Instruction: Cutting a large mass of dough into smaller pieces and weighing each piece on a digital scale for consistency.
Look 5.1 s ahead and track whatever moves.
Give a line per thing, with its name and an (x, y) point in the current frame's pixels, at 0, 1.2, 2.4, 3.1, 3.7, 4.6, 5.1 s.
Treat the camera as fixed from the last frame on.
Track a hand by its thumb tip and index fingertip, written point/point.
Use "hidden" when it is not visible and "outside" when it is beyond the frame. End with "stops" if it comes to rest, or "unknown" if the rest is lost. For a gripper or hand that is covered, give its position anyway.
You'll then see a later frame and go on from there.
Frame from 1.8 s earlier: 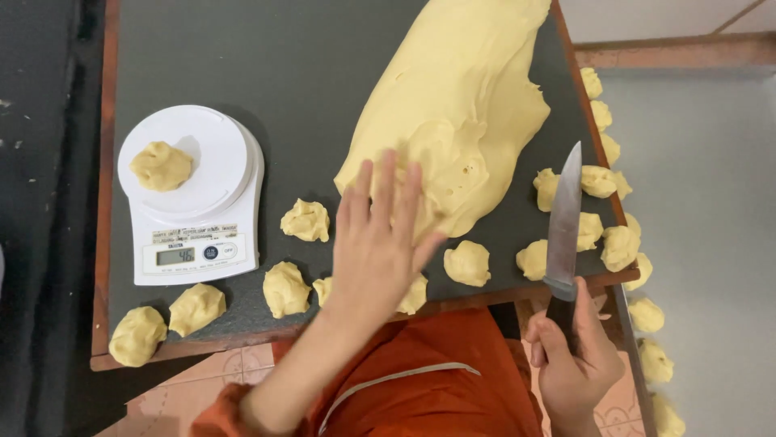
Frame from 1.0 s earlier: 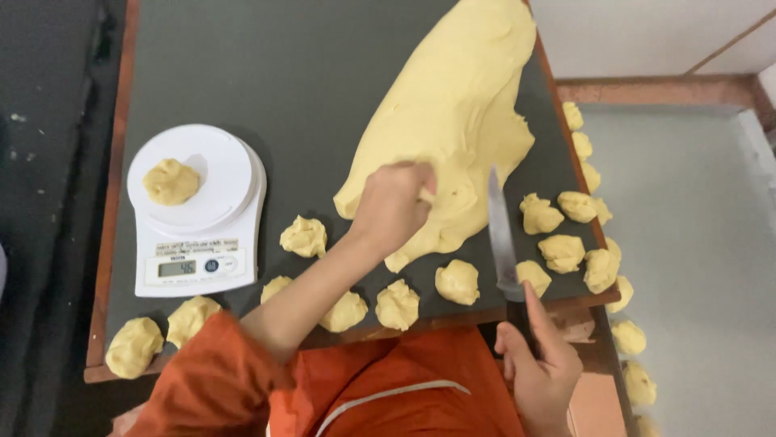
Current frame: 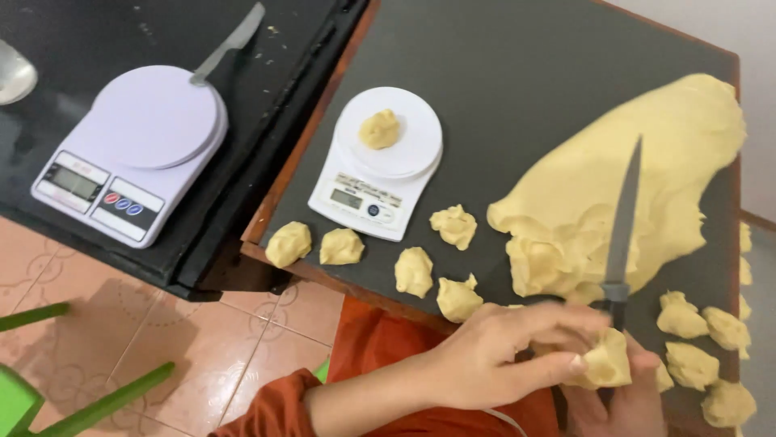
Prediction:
black-handled kitchen knife: (620, 255) (706, 327) (554, 349) (538, 354) (533, 342) (681, 395) (652, 380)
small round dough piece: (380, 129) (391, 129) (537, 328) (522, 335) (498, 333) (475, 162) (475, 162)
lumpy dough piece: (600, 361) hidden (372, 104) stops
left hand: (576, 361)/(602, 317) (369, 118)/(368, 119) (573, 353)/(581, 321) (564, 351)/(567, 327) (537, 345)/(532, 328) (586, 185)/(616, 141) (581, 298)/(596, 290)
right hand: (644, 336)/(594, 335) (638, 362)/(654, 332) (560, 386)/(576, 340) (545, 393)/(562, 339) (534, 373)/(555, 336) (669, 405)/(699, 367) (638, 420)/(657, 360)

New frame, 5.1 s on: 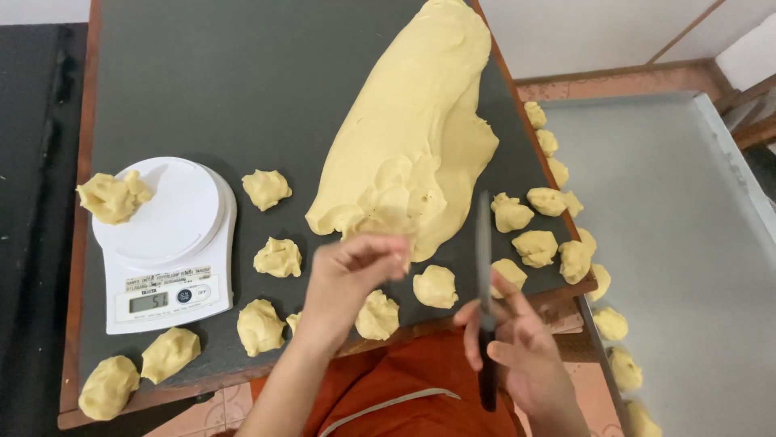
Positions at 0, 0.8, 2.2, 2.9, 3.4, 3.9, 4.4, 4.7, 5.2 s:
black-handled kitchen knife: (485, 297) (413, 239) (375, 263) (427, 254) (448, 255) (465, 253) (408, 316) (400, 326) (398, 331)
lumpy dough piece: (113, 197) (113, 197) (113, 197) (113, 197) (92, 184) (68, 169) (354, 301) (381, 309) (375, 312)
folded dough piece: hidden (386, 248) (318, 330) (221, 235) (170, 185) stops
left hand: (403, 262)/(407, 249) (392, 267)/(394, 256) (347, 342)/(341, 321) (146, 204)/(166, 110) (158, 150)/(172, 92) (56, 169)/(66, 154) (370, 303)/(353, 257) (380, 328)/(385, 270) (367, 319)/(376, 313)
right hand: (484, 343)/(486, 275) (427, 277)/(422, 234) (356, 326)/(385, 238) (416, 295)/(440, 229) (435, 293)/(463, 233) (451, 291)/(480, 233) (420, 344)/(428, 276) (414, 356)/(404, 289) (402, 352)/(385, 291)

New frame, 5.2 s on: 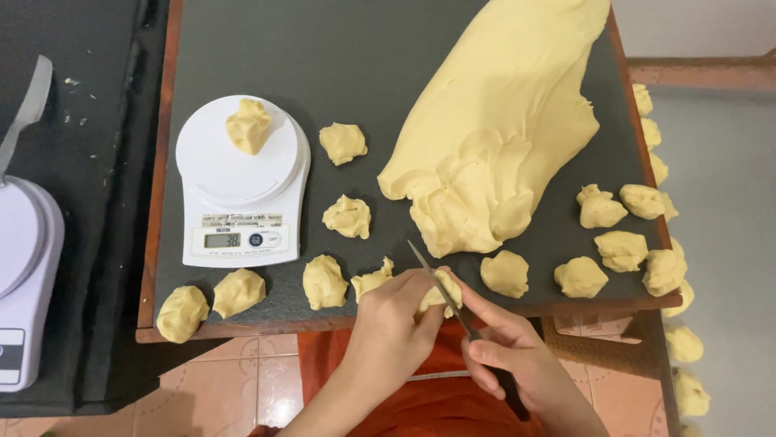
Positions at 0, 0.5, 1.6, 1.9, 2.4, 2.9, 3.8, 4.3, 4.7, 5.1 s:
black-handled kitchen knife: (458, 316) (451, 316) (565, 266) (566, 262) (521, 287) (484, 312) (484, 338) (615, 304) (558, 262) (518, 183)
lumpy dough piece: (439, 293) (434, 294) hidden hidden (221, 146) stops
folded dough piece: (249, 126) (249, 126) (259, 110) (250, 108) (412, 239) (456, 288) (452, 316) (387, 305) (356, 262) (319, 275)
left hand: (430, 299)/(441, 294) (425, 294)/(430, 290) (278, 133)/(247, 112) (244, 113)/(229, 109) (398, 250)/(418, 221) (460, 303)/(480, 265) (474, 320)/(471, 313) (418, 308)/(414, 296) (374, 256)/(321, 178) (293, 253)/(344, 237)
right hand: (463, 339)/(447, 272) (454, 334)/(447, 272) (550, 289)/(577, 225) (551, 281)/(578, 222) (510, 312)/(525, 250) (487, 337)/(478, 266) (487, 363)/(475, 290) (615, 279)/(646, 227) (561, 290)/(574, 236) (519, 194)/(508, 126)

